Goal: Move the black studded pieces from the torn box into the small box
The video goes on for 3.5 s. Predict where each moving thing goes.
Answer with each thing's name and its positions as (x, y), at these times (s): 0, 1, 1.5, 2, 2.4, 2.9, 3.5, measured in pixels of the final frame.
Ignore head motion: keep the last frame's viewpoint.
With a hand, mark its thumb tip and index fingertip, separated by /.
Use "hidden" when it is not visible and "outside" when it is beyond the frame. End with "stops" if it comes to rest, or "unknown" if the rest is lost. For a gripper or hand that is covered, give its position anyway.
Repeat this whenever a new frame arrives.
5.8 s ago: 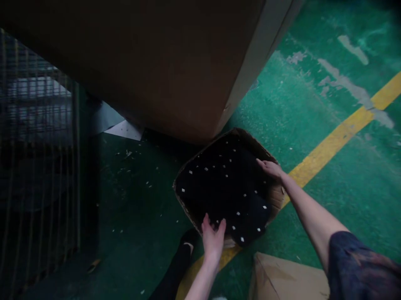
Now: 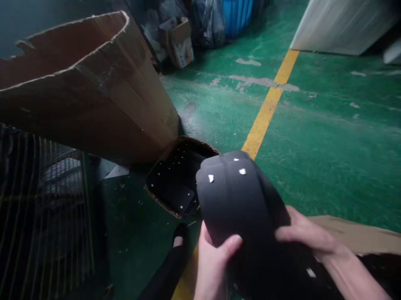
stack of black studded pieces: (251, 225) (170, 170) (170, 170) hidden hidden hidden hidden
left hand: (241, 239)/(214, 210) (198, 189)/(197, 185) outside (287, 295)/(271, 277) outside/(272, 289) outside/(282, 296) outside

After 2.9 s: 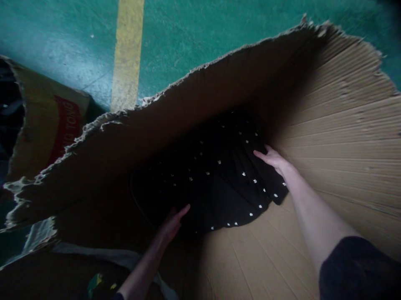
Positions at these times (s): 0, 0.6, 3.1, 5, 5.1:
stack of black studded pieces: (226, 187) (228, 189) outside (55, 145) (44, 145)
left hand: (188, 204)/(186, 201) (199, 211)/(197, 199) unknown
right hand: (252, 150)/(261, 143) (246, 169)/(246, 156) unknown

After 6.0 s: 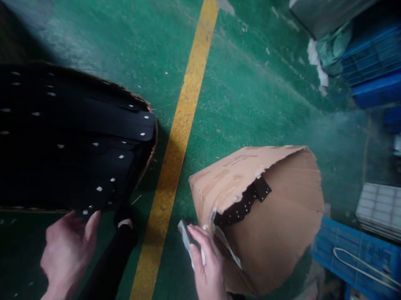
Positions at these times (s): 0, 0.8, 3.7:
stack of black studded pieces: (246, 203) (257, 200) (58, 140)
left hand: (98, 214)/(81, 214) (245, 211)/(238, 211) (47, 206)/(64, 198)
right hand: (193, 249)/(188, 230) (256, 190)/(258, 181) (83, 109)/(49, 84)

